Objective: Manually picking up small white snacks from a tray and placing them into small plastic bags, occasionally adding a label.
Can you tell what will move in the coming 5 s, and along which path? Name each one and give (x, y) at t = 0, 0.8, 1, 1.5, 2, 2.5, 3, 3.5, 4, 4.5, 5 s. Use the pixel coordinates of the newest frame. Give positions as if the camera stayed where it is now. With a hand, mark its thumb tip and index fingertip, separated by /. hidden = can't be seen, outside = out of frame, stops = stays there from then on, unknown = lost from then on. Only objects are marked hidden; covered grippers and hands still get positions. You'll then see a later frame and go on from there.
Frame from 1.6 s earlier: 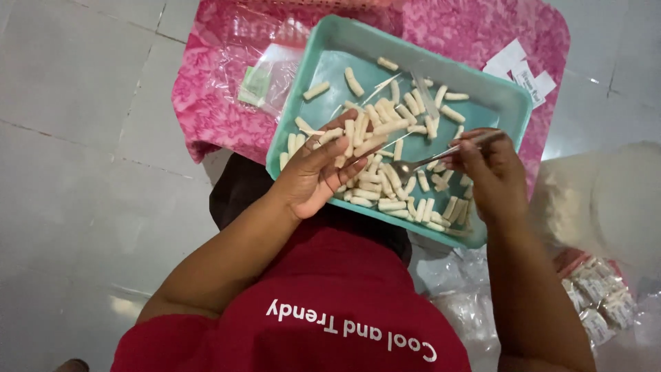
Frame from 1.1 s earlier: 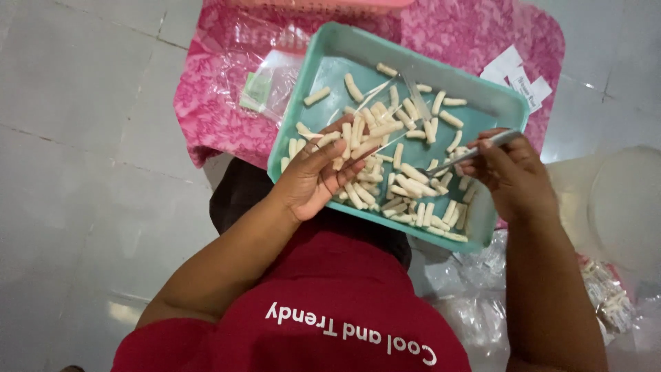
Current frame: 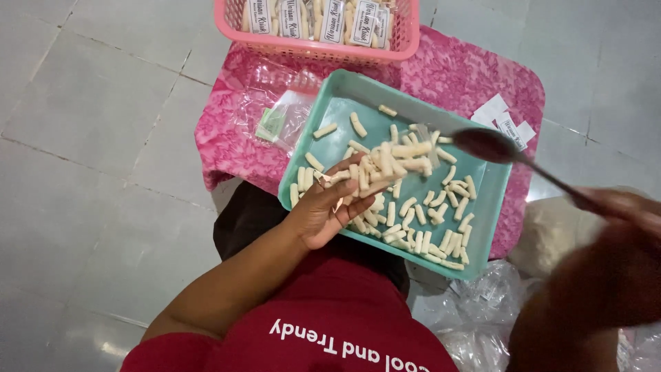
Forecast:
clear plastic bag of white snacks: (378, 167) (391, 174) (396, 181) (420, 196) (406, 195) (389, 184) (390, 210) (391, 211) (413, 202) (424, 195) (449, 161)
metal spoon: (527, 163) (431, 214) stops
left hand: (354, 182)/(362, 158) (366, 194)/(374, 164) (373, 206)/(381, 173) (381, 219)/(384, 194) (376, 211)/(378, 190) (372, 211)/(373, 191) (374, 219)/(373, 205) (384, 211)/(385, 196) (422, 205)/(421, 175) (413, 202)/(414, 171) (447, 181)/(448, 144)
right hand: (639, 231)/(614, 237) (471, 243)/(475, 234) (460, 240)/(461, 227) (412, 204)/(419, 197) (401, 204)/(415, 184) (380, 220)/(386, 199) (386, 234)/(394, 222) (411, 216)/(421, 197) (437, 193)/(439, 175) (449, 182)/(446, 173) (480, 135)/(479, 127)

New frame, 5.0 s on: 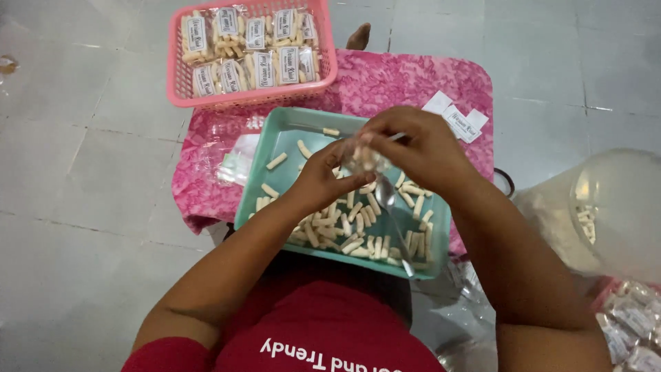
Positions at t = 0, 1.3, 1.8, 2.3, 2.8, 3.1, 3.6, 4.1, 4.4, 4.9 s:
clear plastic bag of white snacks: (364, 158) (342, 163) (308, 192) (313, 207) (320, 220) (318, 222) (311, 238) (315, 239) (320, 243) (321, 244)
left hand: (373, 178)/(369, 144) (355, 193)/(358, 180) (310, 210)/(325, 190) (312, 229)/(326, 205) (316, 238)/(326, 212) (308, 231)/(315, 210) (306, 226)/(310, 211) (312, 234)/(314, 215) (314, 241)/(317, 216) (309, 238)/(316, 214)
right hand: (373, 128)/(373, 121) (360, 135)/(360, 126) (322, 185)/(315, 158) (333, 184)/(330, 171) (345, 197)/(340, 193) (327, 217)/(330, 204) (322, 224)/(324, 207) (316, 231)/(337, 198) (346, 217)/(360, 191) (344, 213)/(369, 178)

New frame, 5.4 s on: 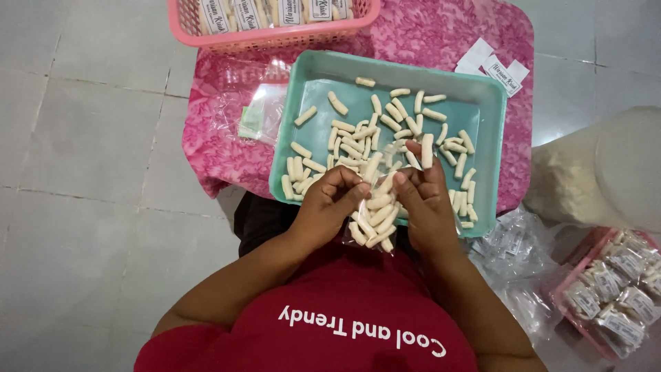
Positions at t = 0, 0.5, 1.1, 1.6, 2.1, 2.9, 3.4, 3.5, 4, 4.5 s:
clear plastic bag of white snacks: (376, 209) (374, 197) (375, 202) (373, 216) (373, 186) (377, 191) (357, 166) (356, 165) (356, 166) (346, 153)
white printed paper label: (502, 75) (502, 75) (502, 75) (502, 75) (502, 75) (502, 75) (502, 75) (502, 75) (500, 72) (530, 30)
left hand: (365, 186)/(366, 185) (369, 193)/(367, 175) (371, 193)/(374, 192) (370, 205)/(374, 194) (376, 200)/(371, 168) (378, 201)/(384, 174) (357, 194)/(357, 155) (353, 192)/(350, 150) (353, 194)/(353, 152) (344, 179)/(335, 147)
right hand: (401, 180)/(414, 144) (383, 186)/(407, 145) (388, 184)/(398, 165) (425, 156)/(442, 123) (397, 170)/(389, 163) (403, 169)/(398, 166) (513, 77)/(521, 71) (501, 91)/(514, 81) (506, 87)/(517, 78) (544, 43)/(540, 45)

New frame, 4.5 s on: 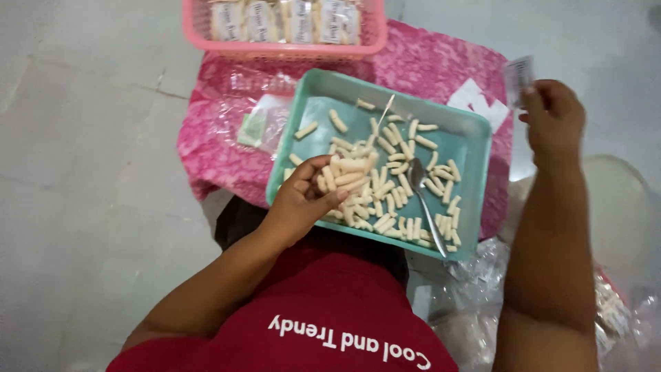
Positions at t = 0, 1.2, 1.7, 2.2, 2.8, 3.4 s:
clear plastic bag of white snacks: (348, 169) (321, 160) (335, 169) (347, 166) (345, 172) (346, 181)
white printed paper label: (519, 81) (374, 171) (352, 172) (354, 172) (341, 172) (340, 185)
left hand: (345, 194)/(337, 162) (280, 170)/(296, 155) (307, 177)/(323, 169) (327, 207)/(293, 126) (324, 177)/(325, 139) (330, 185)/(334, 154)
right hand: (527, 92)/(524, 94) (404, 169)/(401, 174) (406, 157)/(382, 168) (397, 180)/(390, 173) (378, 180)/(382, 169) (374, 180)/(372, 161)

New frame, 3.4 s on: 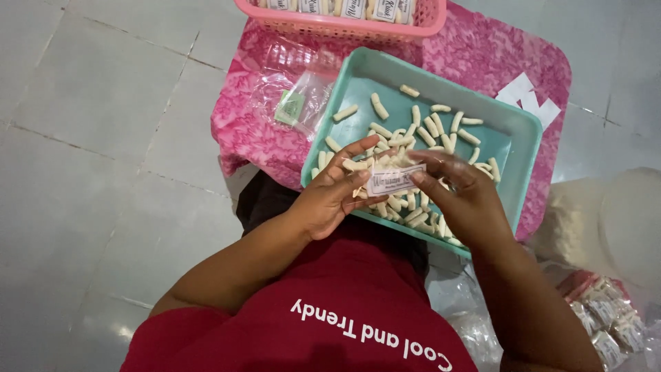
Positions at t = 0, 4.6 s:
clear plastic bag of white snacks: (384, 172) (313, 153)
white printed paper label: (397, 179) (318, 153)
left hand: (367, 174)/(373, 141) (315, 152)/(298, 138)

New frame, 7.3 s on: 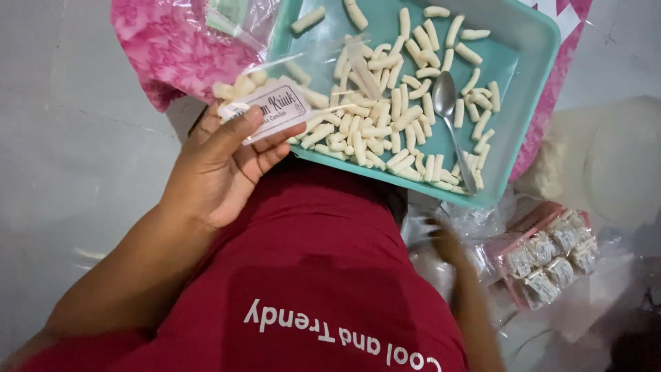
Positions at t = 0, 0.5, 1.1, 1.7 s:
clear plastic bag of white snacks: (271, 101) (292, 102) (362, 101) (400, 182)
white printed paper label: (264, 112) (285, 113) (358, 107) (384, 185)
left hand: (259, 115)/(255, 96) (282, 115)/(291, 92) (349, 108)/(340, 98) (365, 188)/(382, 154)
right hand: (450, 231)/(443, 213) (406, 225)/(398, 222) (374, 215)/(382, 222) (417, 193)/(431, 166)

